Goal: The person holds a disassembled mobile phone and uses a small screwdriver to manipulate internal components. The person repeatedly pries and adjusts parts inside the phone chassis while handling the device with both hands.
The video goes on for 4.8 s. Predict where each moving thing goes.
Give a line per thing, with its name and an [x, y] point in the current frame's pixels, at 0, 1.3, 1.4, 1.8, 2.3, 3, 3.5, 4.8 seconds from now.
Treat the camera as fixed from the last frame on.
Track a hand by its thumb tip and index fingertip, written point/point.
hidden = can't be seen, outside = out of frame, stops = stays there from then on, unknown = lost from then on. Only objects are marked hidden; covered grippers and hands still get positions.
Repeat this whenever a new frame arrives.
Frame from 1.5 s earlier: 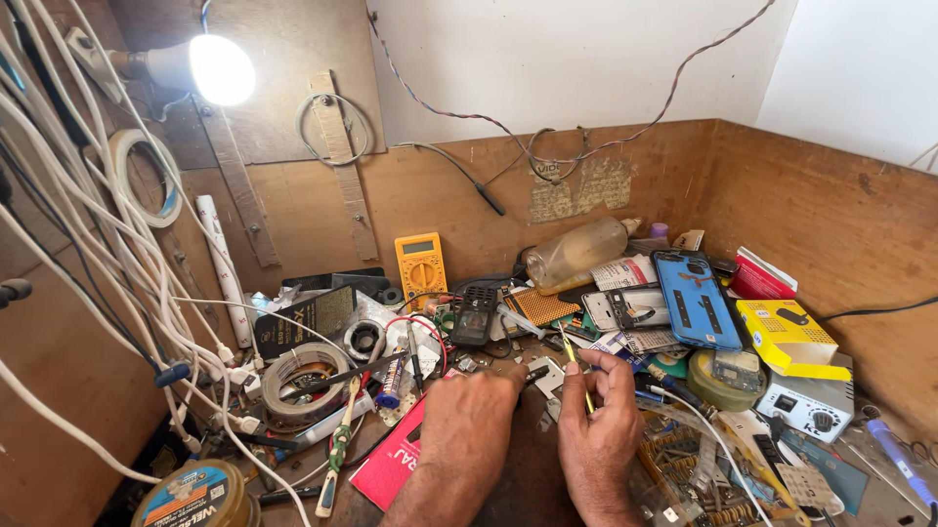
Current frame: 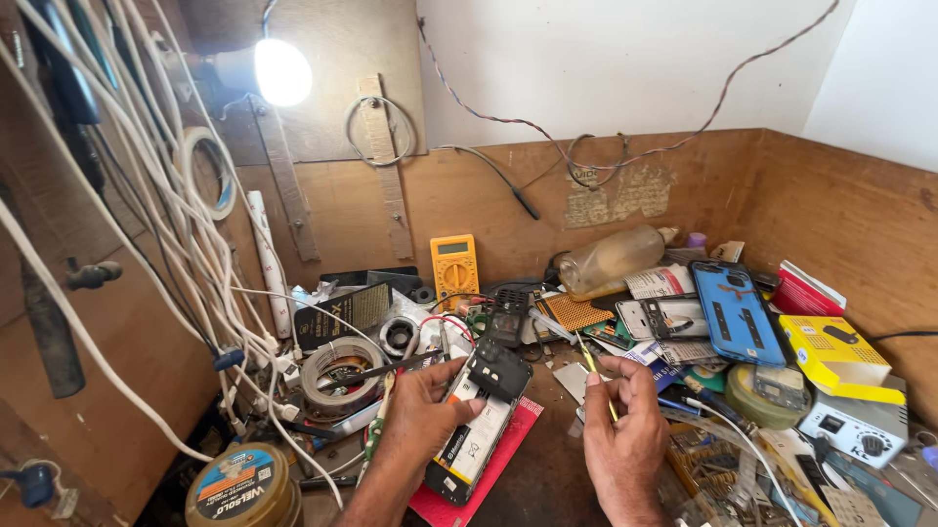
disassembled mobile phone: [478, 420] [468, 421] [469, 420] [468, 420] [458, 422] stops
small yellow-green screwdriver: [598, 381] [573, 381] [572, 380] [572, 381] [568, 382] [557, 371] [499, 369] hidden
left hand: [481, 406]/[476, 364] [466, 410]/[454, 360] [468, 411]/[456, 360] [466, 411]/[456, 360] [460, 407]/[446, 366] [461, 405]/[452, 367] [461, 405]/[445, 368] [454, 397]/[452, 372]
right hand: [593, 378]/[606, 365] [571, 388]/[574, 369] [570, 388]/[573, 370] [569, 388]/[573, 371] [563, 390]/[573, 368] [551, 379]/[553, 361] [496, 369]/[494, 359] [483, 437]/[446, 412]

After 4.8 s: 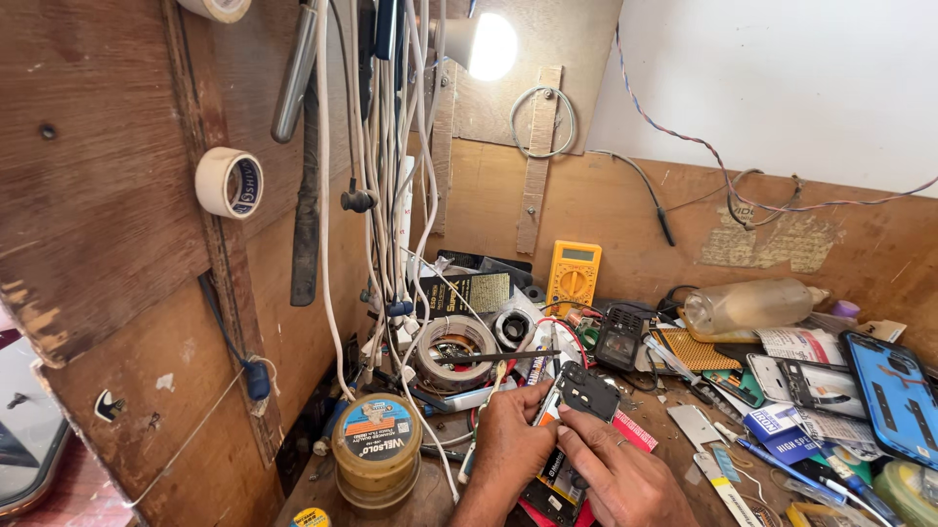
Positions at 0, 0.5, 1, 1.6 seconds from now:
right hand: [596, 466]/[567, 429] [583, 463]/[566, 427] [573, 466]/[561, 432] [572, 477]/[555, 430]

